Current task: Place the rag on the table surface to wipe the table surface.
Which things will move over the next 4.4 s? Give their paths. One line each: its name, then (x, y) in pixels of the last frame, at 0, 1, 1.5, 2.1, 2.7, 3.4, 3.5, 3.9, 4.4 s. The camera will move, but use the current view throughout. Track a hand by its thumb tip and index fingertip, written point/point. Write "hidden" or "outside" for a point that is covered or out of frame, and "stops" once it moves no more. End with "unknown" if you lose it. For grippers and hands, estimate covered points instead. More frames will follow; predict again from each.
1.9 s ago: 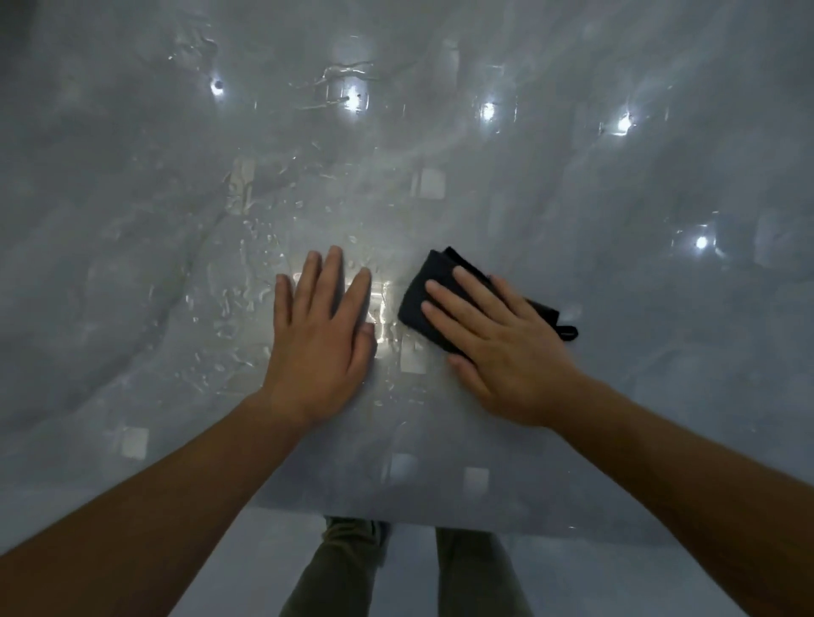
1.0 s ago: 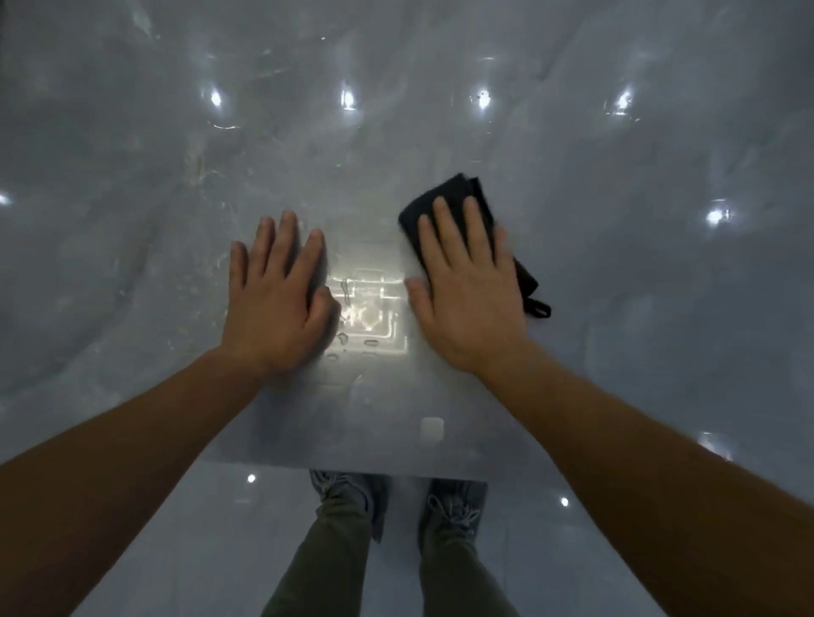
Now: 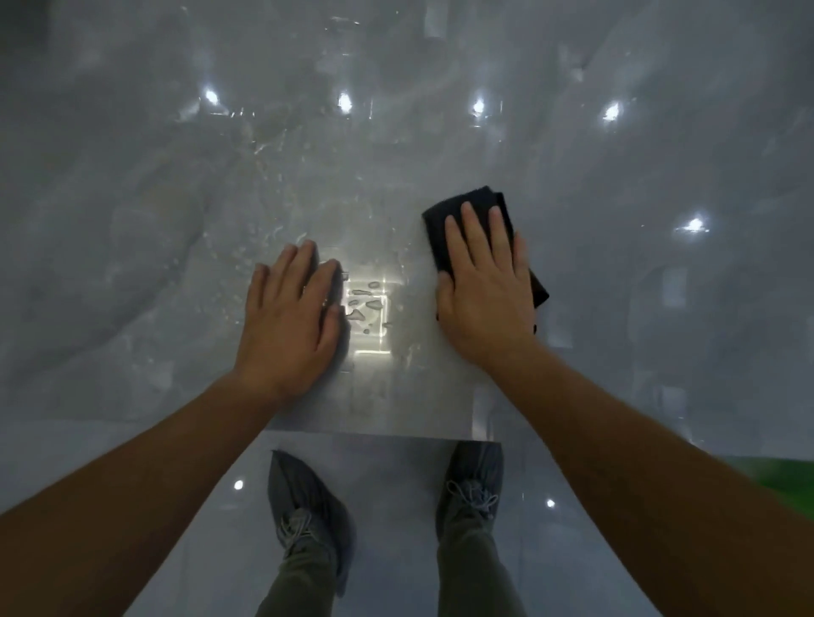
dark gray rag: (480, 254) (391, 240) (415, 280) (359, 198) (362, 105) (331, 93) (382, 75) (348, 34) outside
left hand: (332, 304)/(328, 265) (226, 319)/(221, 268) (217, 328)/(211, 277) (193, 310)/(205, 277) (184, 180)/(180, 136) (215, 48)/(209, 16) (227, 48)/(223, 18) (239, 53)/(233, 31) (237, 44)/(234, 30)
right hand: (443, 273)/(456, 223) (357, 239)/(380, 193) (385, 297)/(397, 249) (326, 208)/(340, 163) (325, 110)/(346, 65) (314, 119)/(307, 81) (359, 99)/(360, 58) (326, 61)/(321, 19) outside

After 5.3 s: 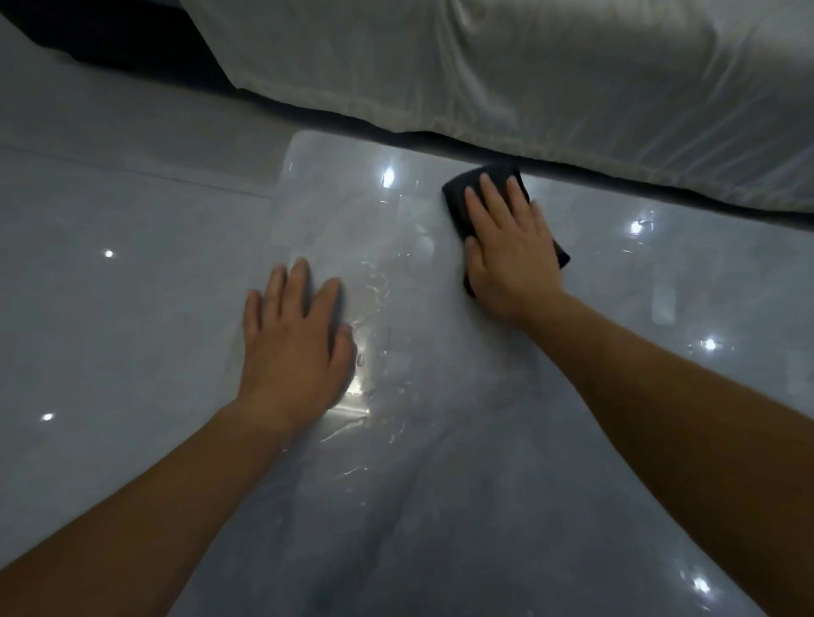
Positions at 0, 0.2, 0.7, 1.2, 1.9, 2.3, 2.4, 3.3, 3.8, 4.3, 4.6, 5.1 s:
dark gray rag: (500, 226) (398, 261) (356, 248) (370, 305) (430, 328) (525, 429) (526, 442) (319, 488) (383, 549) outside outside outside
left hand: (343, 329)/(332, 285) (336, 326)/(330, 282) (308, 366)/(306, 315) (302, 400)/(300, 340) (276, 510)/(274, 444) (299, 578)/(282, 498) (304, 578)/(282, 498) outside/(236, 580) outside/(218, 602) outside outside outside
right hand: (470, 236)/(476, 189) (381, 288)/(368, 241) (347, 277)/(327, 236) (364, 334)/(336, 294) (408, 344)/(402, 293) (504, 453)/(490, 394) (497, 467)/(492, 403) (321, 531)/(282, 466) (377, 604)/(345, 519) outside/(270, 615) outside outside

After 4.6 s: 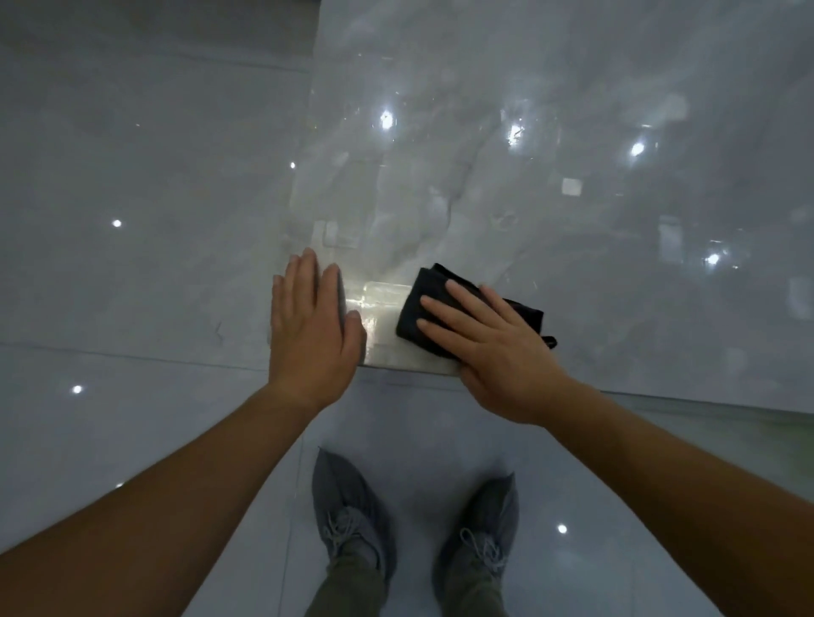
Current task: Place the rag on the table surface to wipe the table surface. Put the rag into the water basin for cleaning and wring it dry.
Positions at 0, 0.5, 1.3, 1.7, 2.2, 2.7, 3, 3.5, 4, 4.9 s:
dark gray rag: (463, 319) (578, 301) (601, 306) (695, 277) outside outside outside outside outside outside
left hand: (346, 311)/(329, 270) (435, 315)/(416, 275) (597, 264)/(569, 273) (723, 225)/(697, 249) outside outside outside outside outside outside
right hand: (461, 358)/(424, 317) (556, 325)/(560, 284) (612, 307)/(637, 287) (699, 295)/(702, 316) outside outside outside outside outside outside

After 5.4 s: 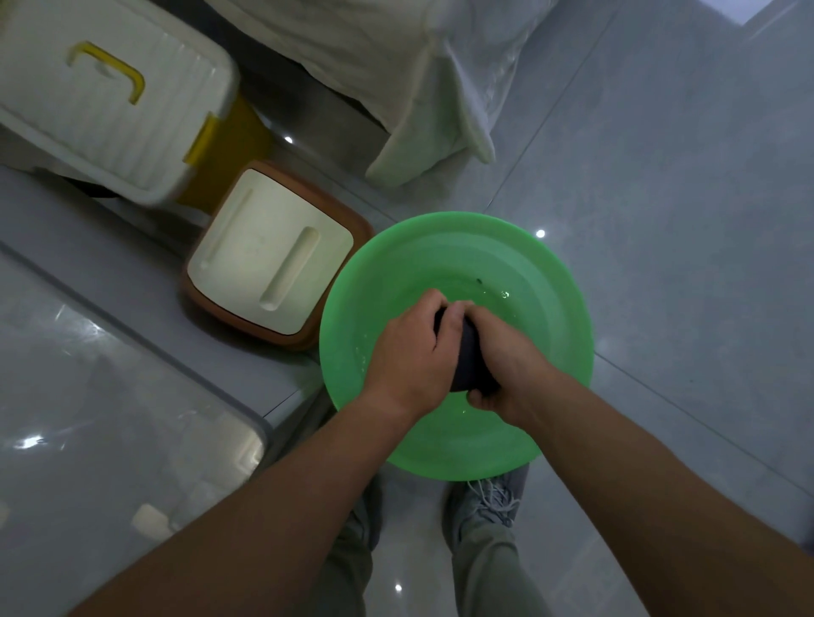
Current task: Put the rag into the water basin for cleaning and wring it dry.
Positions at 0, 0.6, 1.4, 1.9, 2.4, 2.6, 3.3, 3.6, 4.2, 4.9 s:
dark gray rag: (466, 352) (451, 361) (437, 343) (444, 351) (448, 349) (443, 349) (442, 347) (439, 361) (417, 345) (442, 366)
left hand: (460, 301)/(449, 328) (437, 323)/(449, 346) (435, 300)/(423, 346) (430, 319)/(429, 348) (469, 345)/(435, 326) (452, 308)/(424, 338) (437, 309)/(432, 311) (457, 352)/(433, 337) (422, 319)/(416, 351) (461, 385)/(439, 310)
right hand: (459, 307)/(442, 334) (458, 313)/(459, 340) (442, 325)/(444, 342) (450, 309)/(459, 343) (446, 320)/(443, 344) (439, 311)/(436, 348) (453, 303)/(461, 339) (436, 351)/(436, 360) (450, 313)/(459, 356) (438, 355)/(444, 369)

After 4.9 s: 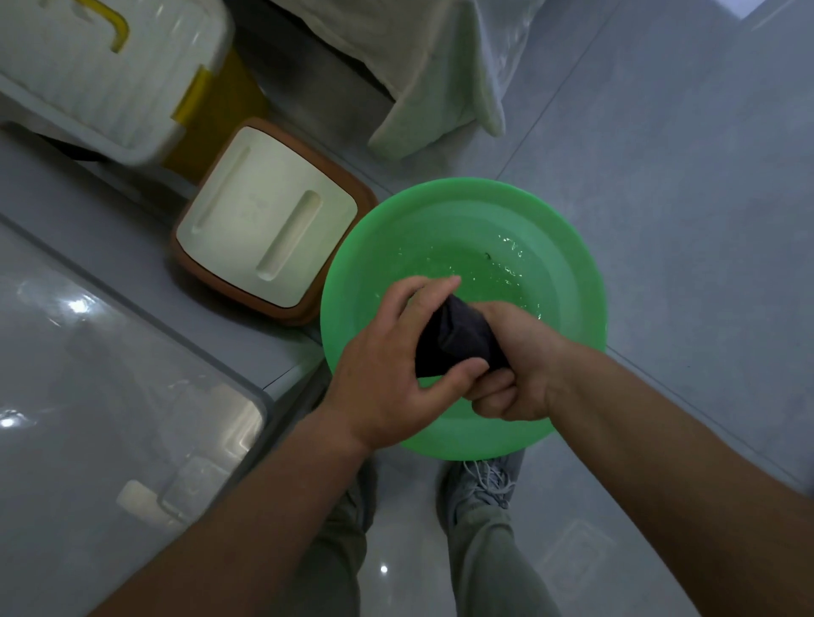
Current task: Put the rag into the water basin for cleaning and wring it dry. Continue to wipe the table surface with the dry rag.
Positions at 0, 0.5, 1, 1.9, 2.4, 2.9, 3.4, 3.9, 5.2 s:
dark gray rag: (457, 338) (446, 334) (439, 329) (448, 344) (426, 353) outside outside outside outside
left hand: (480, 357)/(456, 277) (449, 281)/(432, 337) (434, 300)/(446, 338) (436, 313)/(428, 289) (367, 315)/(393, 317) outside outside outside outside
right hand: (450, 328)/(458, 342) (444, 309)/(446, 339) (465, 296)/(476, 341) (456, 330)/(480, 293) (443, 312)/(455, 316) outside outside outside outside

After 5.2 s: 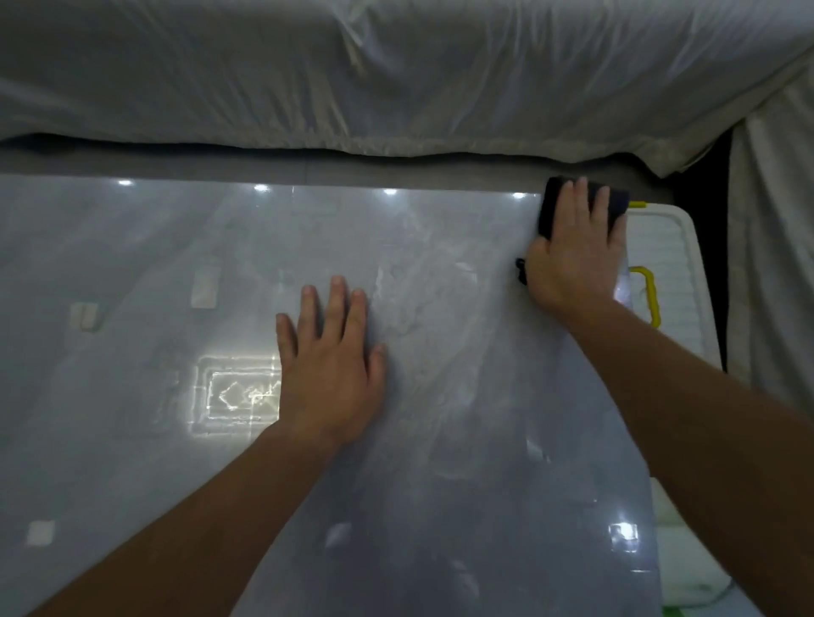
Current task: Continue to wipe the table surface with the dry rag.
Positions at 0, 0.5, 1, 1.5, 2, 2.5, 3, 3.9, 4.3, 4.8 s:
dark gray rag: (575, 226) (502, 222) (476, 257) (480, 333) (492, 394) (573, 458) (617, 431) outside (308, 588) outside
left hand: (379, 340)/(357, 287) (301, 380)/(274, 336) (249, 409)/(250, 360) (248, 483)/(240, 422) (236, 523)/(232, 450) (326, 575)/(336, 500) (423, 579)/(417, 514) outside/(235, 601) outside outside
right hand: (545, 239)/(574, 186) (458, 227)/(499, 181) (447, 266)/(477, 218) (447, 338)/(481, 291) (452, 394)/(492, 348) (539, 467)/(564, 410) (590, 439)/(605, 384) outside (267, 615)/(290, 545) outside

